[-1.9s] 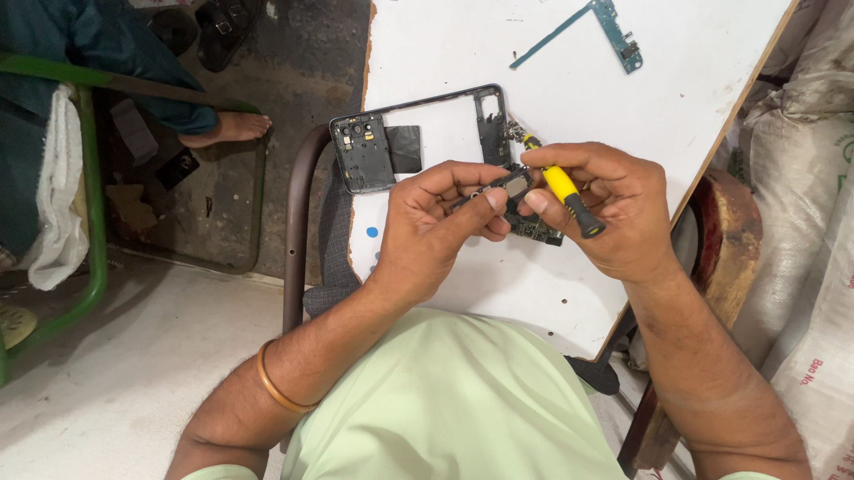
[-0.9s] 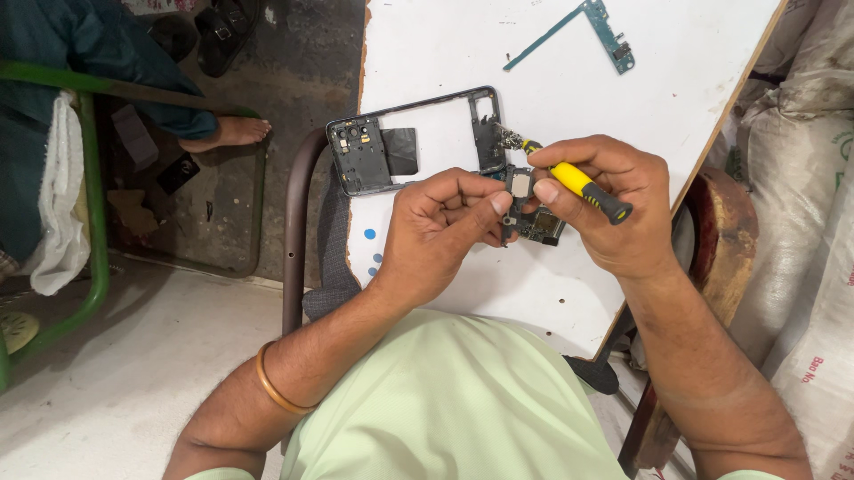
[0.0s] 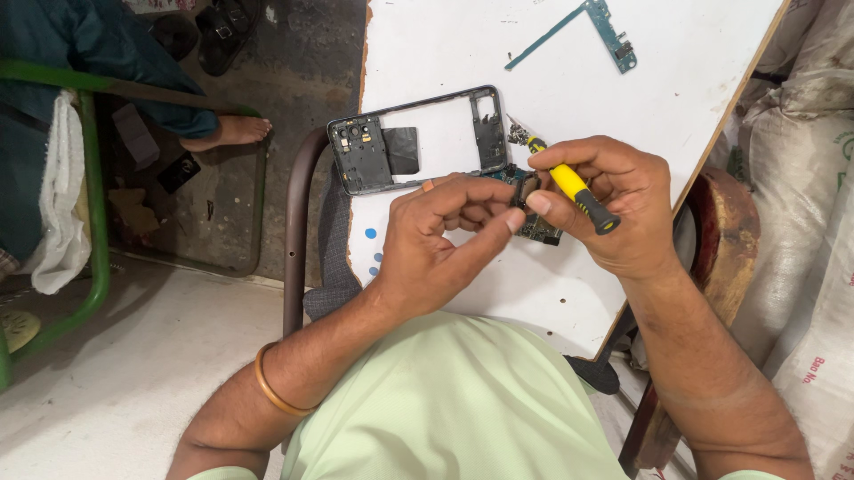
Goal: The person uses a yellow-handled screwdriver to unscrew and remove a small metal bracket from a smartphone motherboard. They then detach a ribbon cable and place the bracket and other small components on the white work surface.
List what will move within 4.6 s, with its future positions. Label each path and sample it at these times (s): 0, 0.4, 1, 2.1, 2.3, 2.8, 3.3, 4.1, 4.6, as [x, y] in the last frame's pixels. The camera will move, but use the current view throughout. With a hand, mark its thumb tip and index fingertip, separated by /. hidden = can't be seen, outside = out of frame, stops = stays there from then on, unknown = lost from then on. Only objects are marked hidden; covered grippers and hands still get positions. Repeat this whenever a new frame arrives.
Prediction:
yellow and black screwdriver: [566, 179] [558, 188] [559, 188] [565, 171] [563, 176] [560, 188] [561, 206] [561, 200] [569, 197]
black plastic speaker bracket: [520, 197] [521, 197] [519, 194] [514, 204] [510, 206] [512, 196] [513, 202] [504, 194] [505, 189]
left hand: [512, 218]/[514, 199] [511, 214]/[510, 202] [510, 214]/[509, 202] [499, 198]/[510, 192] [501, 199]/[508, 195] [504, 204]/[506, 190] [500, 218]/[492, 173] [491, 205]/[472, 157] [495, 204]/[478, 143]
right hand: [537, 199]/[542, 160] [531, 197]/[534, 174] [530, 194]/[531, 174] [547, 179]/[535, 160] [541, 184]/[532, 166] [528, 204]/[534, 171] [524, 219]/[535, 216] [520, 226]/[544, 208] [527, 222]/[557, 204]

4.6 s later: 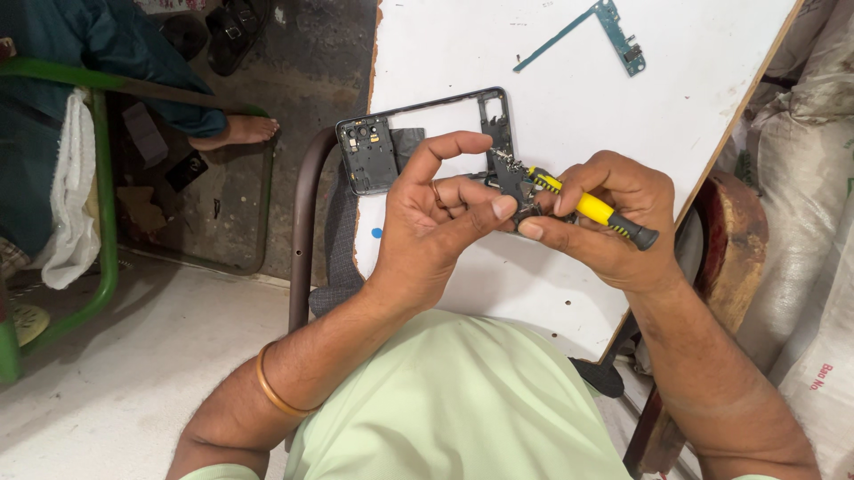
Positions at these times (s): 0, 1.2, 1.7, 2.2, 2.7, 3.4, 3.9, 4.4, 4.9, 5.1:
yellow and black screwdriver: [576, 200] [563, 198] [586, 177] [582, 182] [598, 185] [622, 174] [616, 184] [620, 153] [622, 157] [564, 196]
black plastic speaker bracket: [512, 191] [500, 193] [475, 192] [527, 185] [545, 181] [567, 165] [563, 177] [564, 141] [553, 145] [553, 145]
small silver speaker module: hidden hidden hidden [510, 212] [506, 218] [517, 222] [506, 222] [510, 215] [494, 201] [505, 202]
left hand: [502, 206]/[486, 144] [500, 213]/[488, 184] [473, 205]/[470, 153] [498, 219]/[493, 156] [500, 229]/[502, 181] [500, 249]/[508, 213] [508, 234]/[509, 193] [504, 224]/[512, 204] [495, 214]/[506, 182] [495, 214]/[501, 172]
right hand: [534, 224]/[565, 206] [534, 220]/[546, 204] [551, 194]/[564, 178] [545, 199]/[565, 193] [558, 194]/[581, 197] [577, 180]/[605, 186] [573, 190]/[604, 197] [582, 158]/[603, 156] [573, 164]/[594, 158] [524, 214]/[543, 204]

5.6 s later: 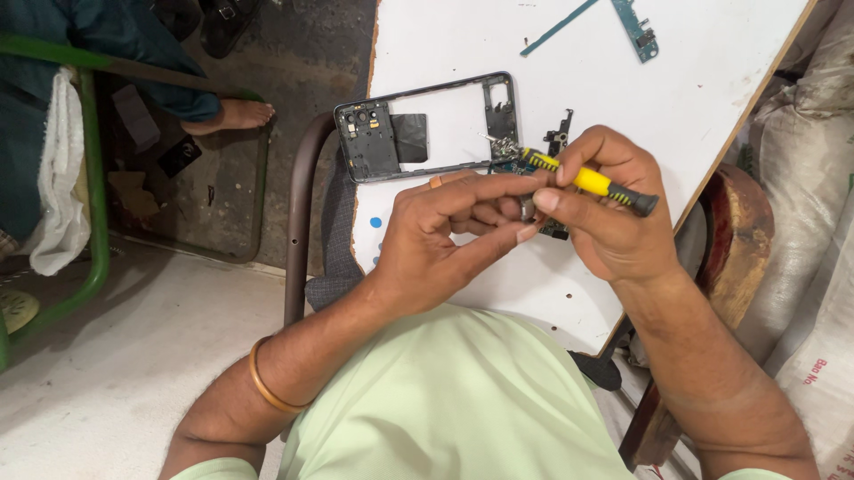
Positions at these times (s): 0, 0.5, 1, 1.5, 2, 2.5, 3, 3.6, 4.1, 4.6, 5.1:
yellow and black screwdriver: [576, 176] [573, 182] [569, 184] [567, 188] [573, 184] [579, 182] [583, 177] [584, 174] [580, 184] [576, 202] [571, 210]
small silver speaker module: [527, 208] [528, 218] [526, 213] [524, 208] [521, 204] [523, 208] [521, 190] [526, 188] [514, 191] [515, 193] [521, 195]
left hand: [522, 231]/[537, 180] [530, 234]/[538, 188] [506, 222]/[532, 186] [500, 217]/[531, 182] [521, 215]/[528, 185] [519, 221]/[511, 201] [500, 201]/[519, 187] [487, 188]/[518, 181] [490, 189]/[511, 186] [498, 194]/[512, 176] [503, 206]/[525, 175]
right hand: [549, 196]/[569, 184] [546, 202]/[563, 184] [539, 212]/[556, 193] [537, 200]/[551, 194] [545, 204]/[559, 192] [545, 206]/[566, 189] [548, 193]/[571, 182] [553, 190]/[574, 178] [537, 202]/[562, 187] [529, 211]/[555, 211] [519, 209]/[544, 223]

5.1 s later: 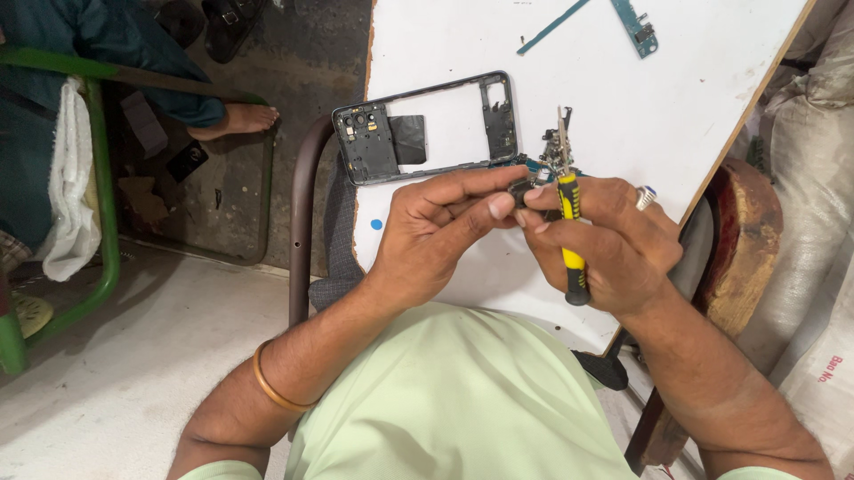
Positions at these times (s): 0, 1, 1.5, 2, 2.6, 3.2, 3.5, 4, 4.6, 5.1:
yellow and black screwdriver: [570, 209] [570, 174] [580, 174] [577, 186] [576, 188] [586, 217] [597, 225] [594, 204] [581, 187] [567, 191]
small silver speaker module: [519, 195] [519, 184] [518, 188] hidden hidden [537, 234] [556, 246] [538, 218] [521, 202] [506, 190]
left hand: [501, 205]/[524, 174] [516, 208]/[517, 174] [500, 197]/[508, 174] [506, 212]/[516, 198] [515, 216]/[501, 211] [541, 247]/[528, 239] [541, 259]/[544, 258] [537, 234]/[533, 240] [503, 229]/[493, 202] [481, 196]/[488, 186]
right hand: [518, 209]/[543, 222] [540, 185]/[554, 177] [537, 189]/[555, 173] [546, 205]/[562, 195] [541, 210]/[563, 195] [562, 231]/[585, 232] [576, 243]/[597, 241] [558, 210]/[583, 212] [543, 191]/[567, 196] [532, 200]/[549, 198]

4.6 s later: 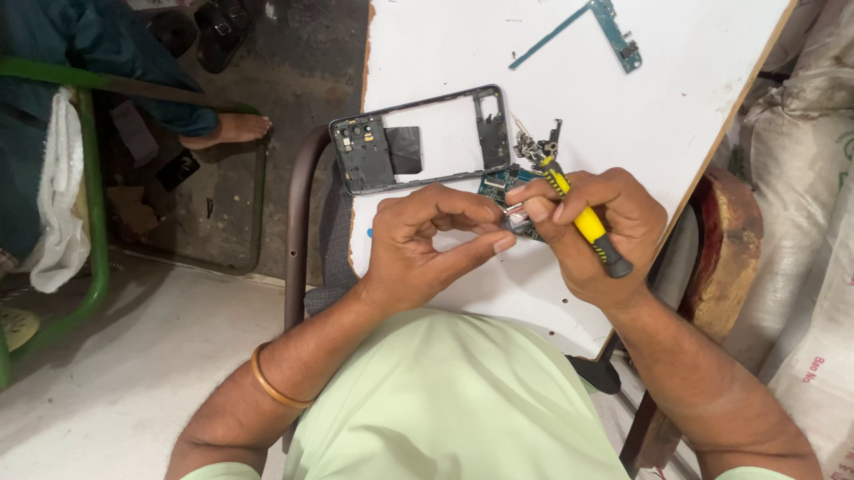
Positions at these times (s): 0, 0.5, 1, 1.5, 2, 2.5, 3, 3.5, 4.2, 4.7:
yellow and black screwdriver: [574, 200] [560, 204] [551, 218] [580, 205] [582, 178] [568, 194] [568, 194] [572, 187] [573, 186] [588, 183]
small silver speaker module: [516, 215] [502, 204] [507, 200] [522, 211] [526, 191] [512, 203] [507, 214] [512, 207] [507, 210] [521, 212]
left hand: [499, 241]/[489, 215] [477, 209]/[484, 199] [496, 204]/[497, 193] [513, 224]/[511, 196] [509, 226]/[508, 213] [500, 212]/[503, 191] [492, 213]/[497, 206] [484, 201]/[498, 207] [481, 201]/[498, 199] [484, 212]/[490, 220]
right hand: [538, 204]/[561, 209] [527, 213]/[543, 211] [512, 217]/[535, 217] [536, 208]/[565, 211] [549, 187]/[569, 178] [531, 206]/[548, 199] [525, 211]/[549, 201] [534, 200]/[557, 192] [532, 209]/[557, 194] [546, 194]/[578, 190]

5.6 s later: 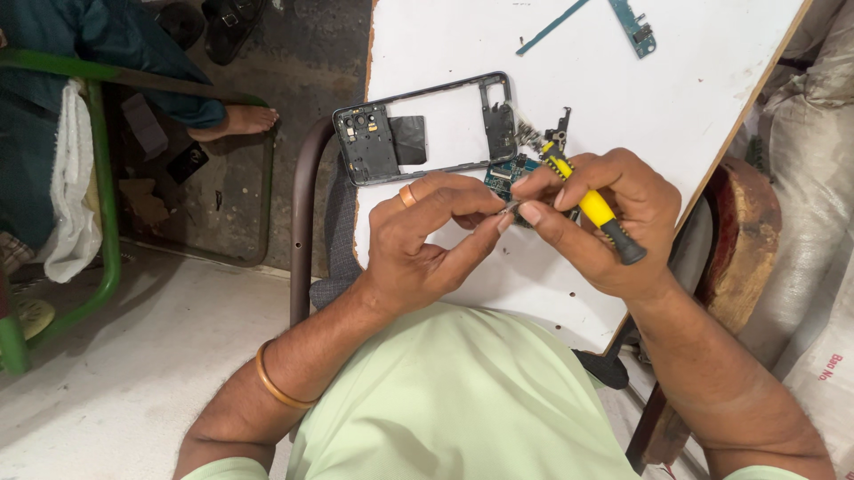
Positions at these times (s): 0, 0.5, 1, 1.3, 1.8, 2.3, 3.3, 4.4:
yellow and black screwdriver: [583, 191] [566, 209] [583, 211] [670, 159] [590, 193] [579, 208] [582, 199] [586, 197]
small silver speaker module: [511, 207] [505, 206] [517, 220] [483, 191] [501, 196] [512, 207] [511, 210] [513, 198]
left hand: [503, 219]/[498, 204] [501, 220]/[495, 214] [508, 233]/[510, 222] [470, 199]/[472, 188] [487, 200]/[492, 173] [496, 207]/[493, 179] [493, 198]/[505, 184] [499, 209]/[509, 187]
right hand: [536, 203]/[564, 194] [518, 217]/[543, 221] [540, 218]/[566, 223] [613, 164]/[655, 169] [536, 210]/[568, 202] [529, 210]/[559, 220] [522, 216]/[567, 218] [519, 213]/[564, 218]

